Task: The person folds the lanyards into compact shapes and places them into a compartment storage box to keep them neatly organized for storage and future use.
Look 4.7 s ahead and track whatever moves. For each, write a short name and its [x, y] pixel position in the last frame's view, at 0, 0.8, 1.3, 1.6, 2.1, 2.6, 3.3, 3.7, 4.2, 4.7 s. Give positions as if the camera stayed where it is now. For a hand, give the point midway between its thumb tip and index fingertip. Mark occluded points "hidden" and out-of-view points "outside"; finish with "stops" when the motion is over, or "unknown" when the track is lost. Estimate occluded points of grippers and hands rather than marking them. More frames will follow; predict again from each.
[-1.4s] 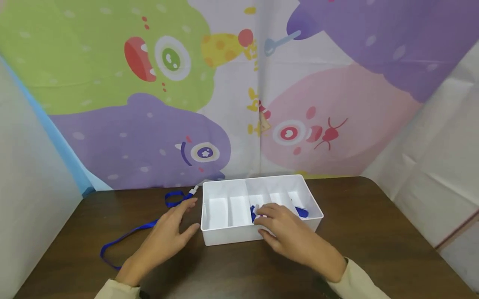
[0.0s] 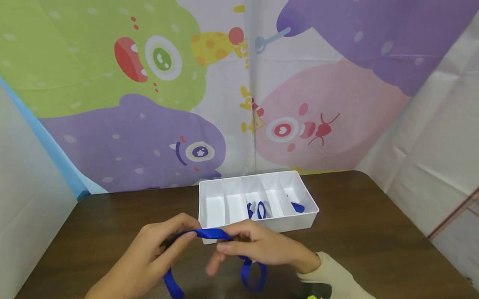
blue lanyard with white clip: [213, 235] [251, 261] [285, 241] [325, 200] [251, 251] [243, 266] [236, 233] [234, 217] [244, 229] [249, 231]
left hand: [198, 229] [248, 229] [263, 269] [227, 226] [242, 220] [244, 225] [203, 207] [149, 193] [152, 214] [164, 219]
right hand: [217, 245] [247, 246] [311, 206] [398, 180] [262, 213] [236, 251] [258, 242] [312, 229] [346, 228] [340, 240]

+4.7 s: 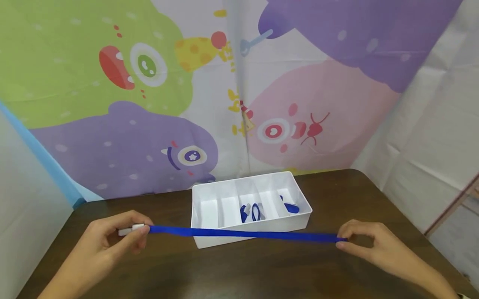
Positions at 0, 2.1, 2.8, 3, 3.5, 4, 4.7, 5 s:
blue lanyard with white clip: [236, 234] [234, 279] [226, 231] [230, 229] [238, 225] [230, 274] [222, 247] [225, 232]
left hand: [152, 225] [212, 241] [176, 218] [176, 217] [178, 218] [217, 243] [191, 223] [166, 203]
right hand: [333, 240] [208, 248] [254, 236] [255, 233] [249, 230] [229, 242] [235, 256] [241, 239]

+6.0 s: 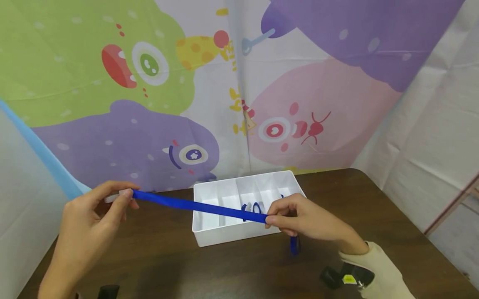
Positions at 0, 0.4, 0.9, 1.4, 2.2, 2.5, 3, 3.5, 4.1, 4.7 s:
blue lanyard with white clip: [221, 211] [225, 207] [226, 204] [238, 213] [213, 265] [212, 269] [230, 237] [236, 212] [247, 216] [246, 234]
left hand: [139, 189] [140, 189] [143, 194] [148, 214] [176, 245] [195, 255] [161, 214] [144, 207] [153, 218] [143, 257]
right hand: [266, 222] [292, 219] [309, 209] [332, 205] [259, 225] [201, 267] [270, 247] [330, 214] [347, 212] [348, 203]

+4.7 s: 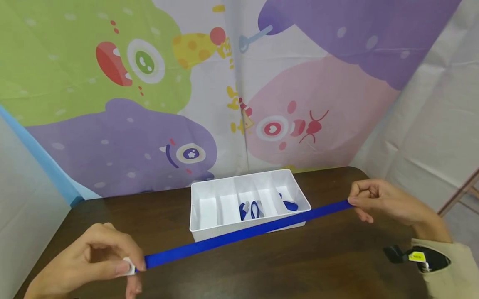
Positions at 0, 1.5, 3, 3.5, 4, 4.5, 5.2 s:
blue lanyard with white clip: [243, 234] [238, 249] [233, 275] [238, 279] [247, 278] [248, 275] [250, 267]
left hand: [139, 258] [167, 237] [196, 250] [209, 251] [237, 265] [244, 266] [243, 262]
right hand: [346, 202] [323, 211] [288, 235] [274, 247] [260, 260] [254, 256] [264, 249]

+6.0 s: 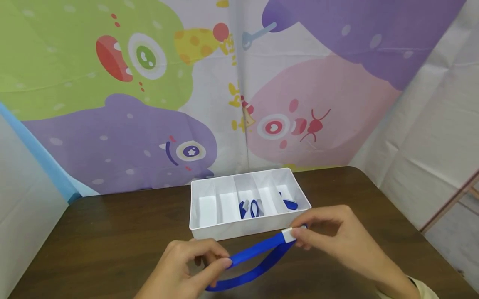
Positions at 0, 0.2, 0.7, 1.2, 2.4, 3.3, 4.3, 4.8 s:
blue lanyard with white clip: [254, 257] [255, 261] [251, 254] [251, 242] [256, 243] [253, 224] [246, 229] [241, 247]
left hand: [228, 258] [224, 264] [209, 256] [203, 248] [211, 272] [209, 241] [198, 236] [196, 270]
right hand: [289, 228] [292, 228] [299, 223] [298, 224] [296, 203] [300, 198] [299, 207] [296, 213]

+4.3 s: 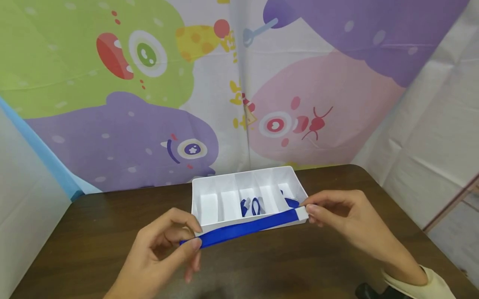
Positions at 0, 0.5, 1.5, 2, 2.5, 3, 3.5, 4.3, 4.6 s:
blue lanyard with white clip: [247, 228] [242, 245] [244, 262] [247, 252] [238, 255] [236, 272] [235, 272] [248, 256] [250, 255]
left hand: [198, 234] [196, 268] [215, 269] [220, 253] [232, 253] [248, 262] [244, 259] [246, 260] [246, 254]
right hand: [300, 206] [297, 211] [279, 232] [273, 231] [260, 240] [249, 257] [244, 261] [266, 235] [266, 235]

